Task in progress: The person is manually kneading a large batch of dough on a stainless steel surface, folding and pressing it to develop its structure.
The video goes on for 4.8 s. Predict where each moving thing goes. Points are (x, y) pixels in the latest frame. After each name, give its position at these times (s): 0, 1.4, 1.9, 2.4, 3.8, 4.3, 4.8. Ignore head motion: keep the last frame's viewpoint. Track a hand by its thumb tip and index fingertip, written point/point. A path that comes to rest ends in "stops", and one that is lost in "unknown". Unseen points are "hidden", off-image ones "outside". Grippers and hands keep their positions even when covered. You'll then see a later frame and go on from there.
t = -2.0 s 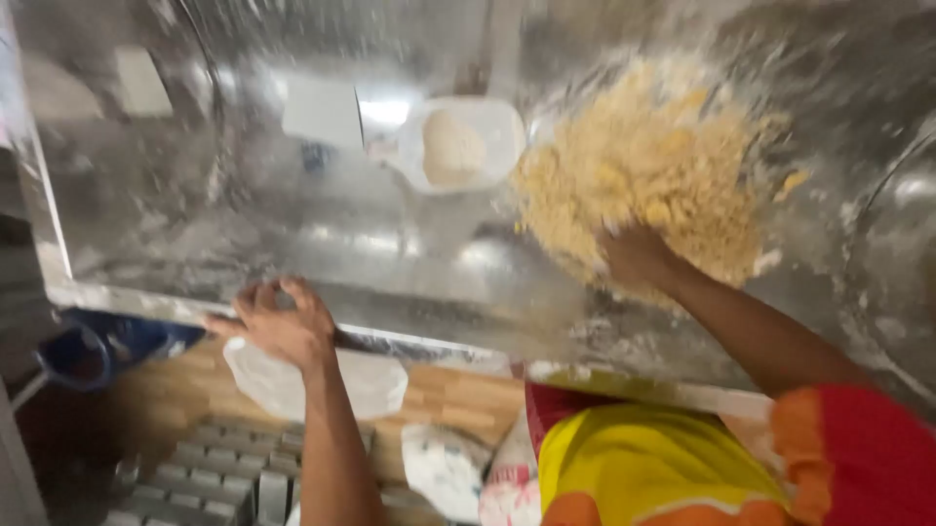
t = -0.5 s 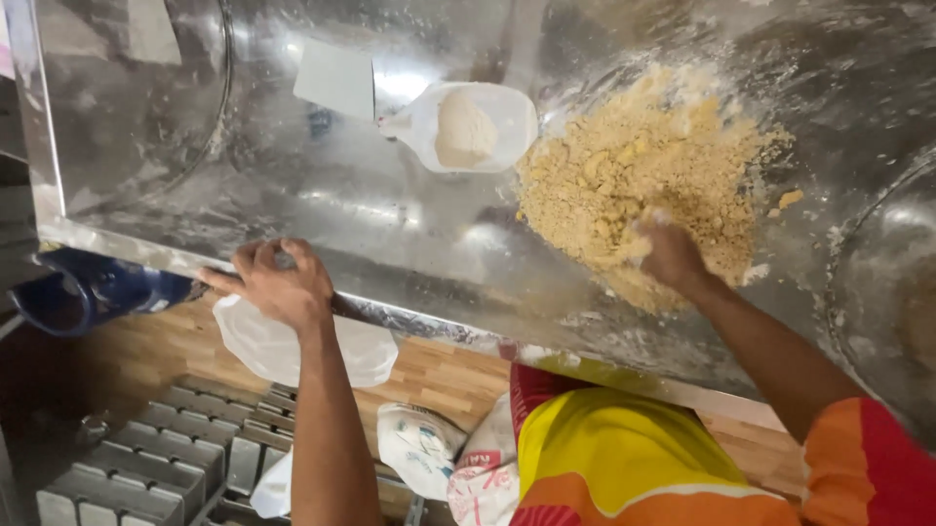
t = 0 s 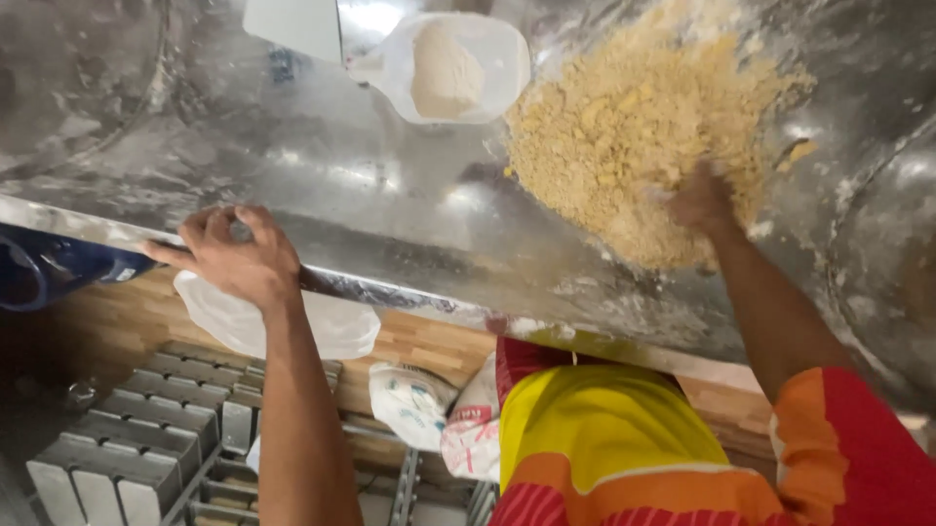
crumbly yellow dough: (646, 139) (652, 134) (641, 140) (633, 139) (634, 113) (639, 104) (636, 113)
left hand: (237, 197)/(243, 217) (243, 200)/(240, 214) (247, 209)/(240, 212) (347, 229)/(327, 227) (337, 222)/(310, 229) (338, 218)/(315, 231) unknown
right hand: (653, 199)/(704, 158) (610, 150)/(648, 81) (671, 171)/(673, 137) (542, 170)/(534, 125) (672, 127)/(683, 74) (604, 192)/(628, 138) (602, 150)/(614, 91)

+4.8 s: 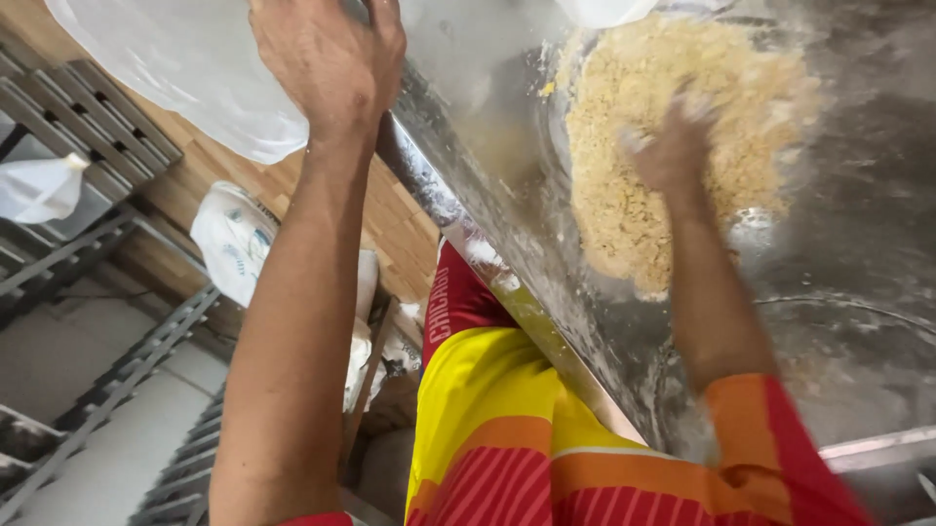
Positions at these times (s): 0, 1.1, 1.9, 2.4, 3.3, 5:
crumbly yellow dough: (680, 139) (670, 157) (666, 157) (648, 167) stops
right hand: (629, 148)/(680, 104) (610, 174)/(612, 183) (596, 240)/(631, 208) (702, 187)/(735, 165) (653, 156)/(718, 133) (575, 252)/(615, 249)

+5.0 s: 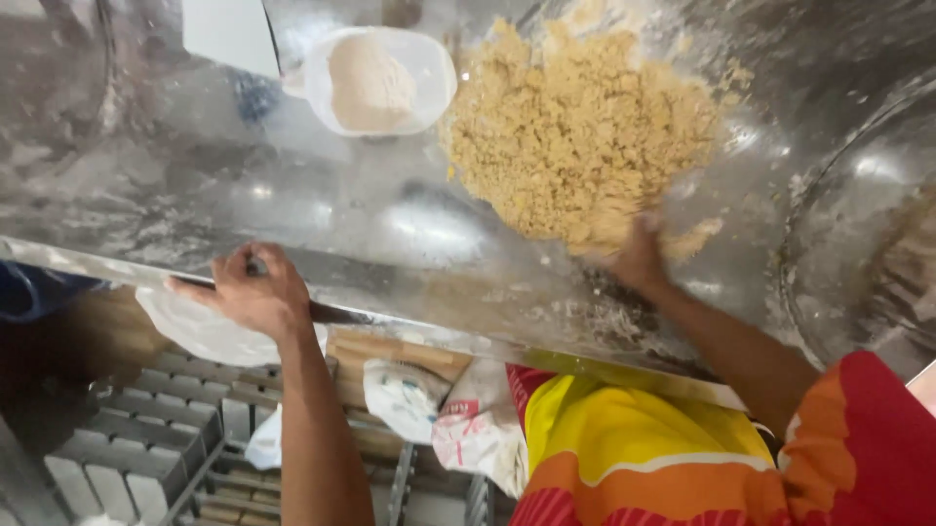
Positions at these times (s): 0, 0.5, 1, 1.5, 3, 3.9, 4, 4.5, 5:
crumbly yellow dough: (585, 139) (578, 132) (574, 130) (571, 123) (576, 141) (583, 129) (590, 135) (583, 144) (589, 145)
left hand: (257, 245)/(262, 258) (258, 246)/(263, 251) (253, 251)/(253, 253) (256, 250)/(257, 249) (247, 245)/(253, 248) (239, 247)/(243, 248) stops
right hand: (585, 251)/(624, 220) (588, 134)/(606, 89) (577, 207)/(574, 175) (536, 209)/(526, 145) (519, 142)/(528, 63) (557, 243)/(576, 189) (588, 242)/(586, 193) (585, 179)/(628, 115) (595, 159)/(607, 133)

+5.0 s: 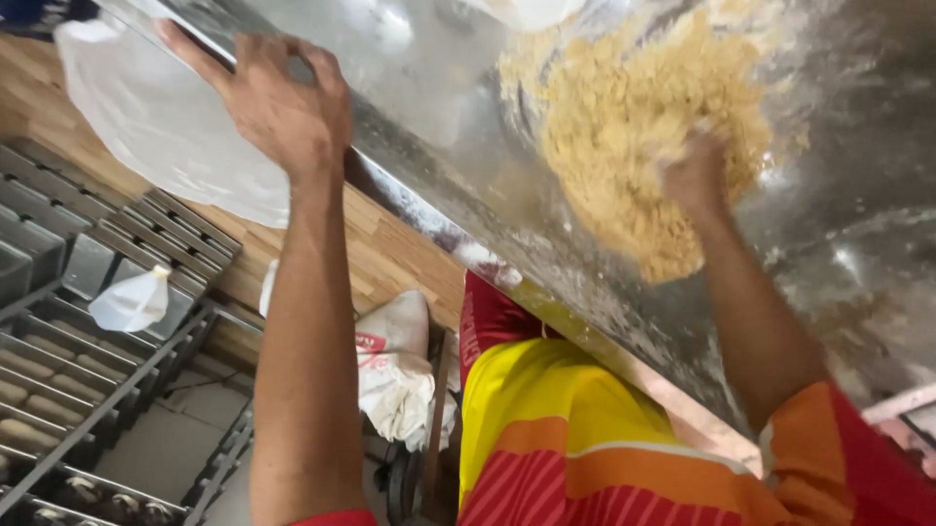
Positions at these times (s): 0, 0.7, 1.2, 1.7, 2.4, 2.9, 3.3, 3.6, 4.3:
crumbly yellow dough: (655, 143) (656, 132) (656, 117) (650, 130) (650, 125) (668, 124) (679, 132) (684, 142) (680, 148)
right hand: (655, 158)/(677, 139) (614, 193)/(640, 163) (634, 131)/(684, 94) (659, 188)/(670, 151) (624, 169)/(645, 126) (557, 144)/(535, 104) (468, 107)/(458, 65) (551, 107)/(583, 80) (635, 98)/(665, 73)

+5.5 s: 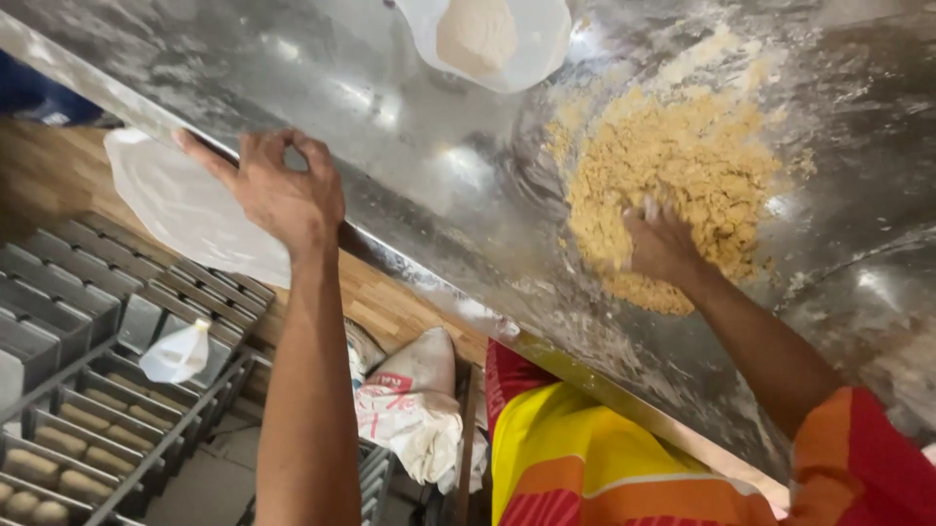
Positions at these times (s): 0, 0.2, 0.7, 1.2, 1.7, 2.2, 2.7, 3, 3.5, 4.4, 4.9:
crumbly yellow dough: (673, 190) (672, 197) (663, 183) (678, 179) (675, 194) (680, 187) (675, 180) (685, 177) (685, 174) (679, 180) (689, 171)
left hand: (302, 144)/(299, 142) (299, 144)/(297, 140) (290, 133)/(296, 140) (291, 132)/(295, 141) (296, 137)/(296, 142) (300, 133)/(304, 144) (295, 137)/(300, 147) (302, 134)/(305, 146) (270, 128)/(221, 141) (278, 130)/(215, 142) (298, 123)/(295, 147)
right hand: (619, 267)/(628, 215) (646, 209)/(642, 178) (613, 270)/(606, 232) (568, 203)/(580, 149) (681, 192)/(674, 153) (635, 259)/(637, 227) (671, 277)/(697, 238) (703, 205)/(732, 183) (627, 228)/(655, 197) (633, 261)/(679, 229) (660, 179)/(719, 137)

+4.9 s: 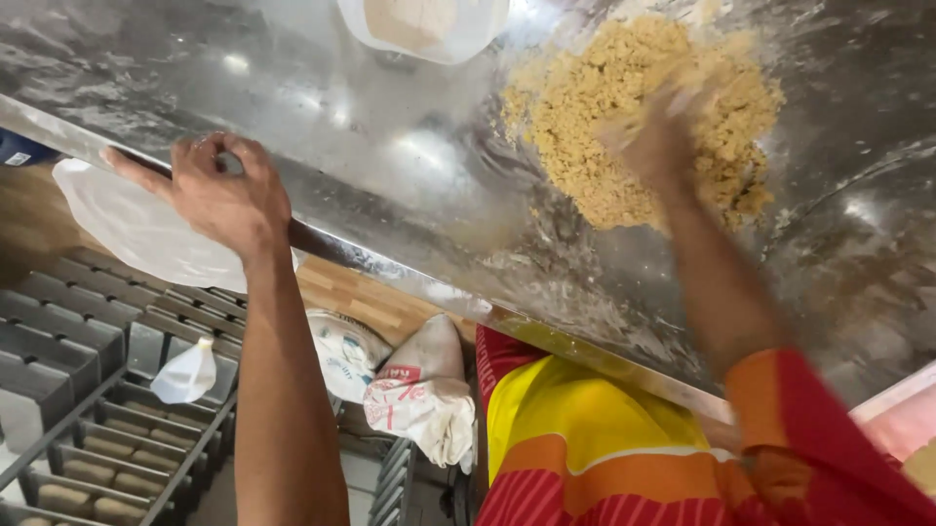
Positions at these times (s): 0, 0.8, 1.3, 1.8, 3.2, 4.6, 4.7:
crumbly yellow dough: (651, 124) (643, 126) (642, 131) (639, 130) (639, 124) (635, 111) (635, 115)
left hand: (237, 130)/(236, 154) (232, 139)/(237, 150) (230, 148)/(235, 158) (219, 140)/(230, 147) stops
right hand: (623, 137)/(677, 84) (590, 154)/(627, 113) (626, 197)/(631, 165) (613, 212)/(623, 187) (548, 187)/(584, 152) (624, 207)/(656, 198) (591, 226)/(651, 195)

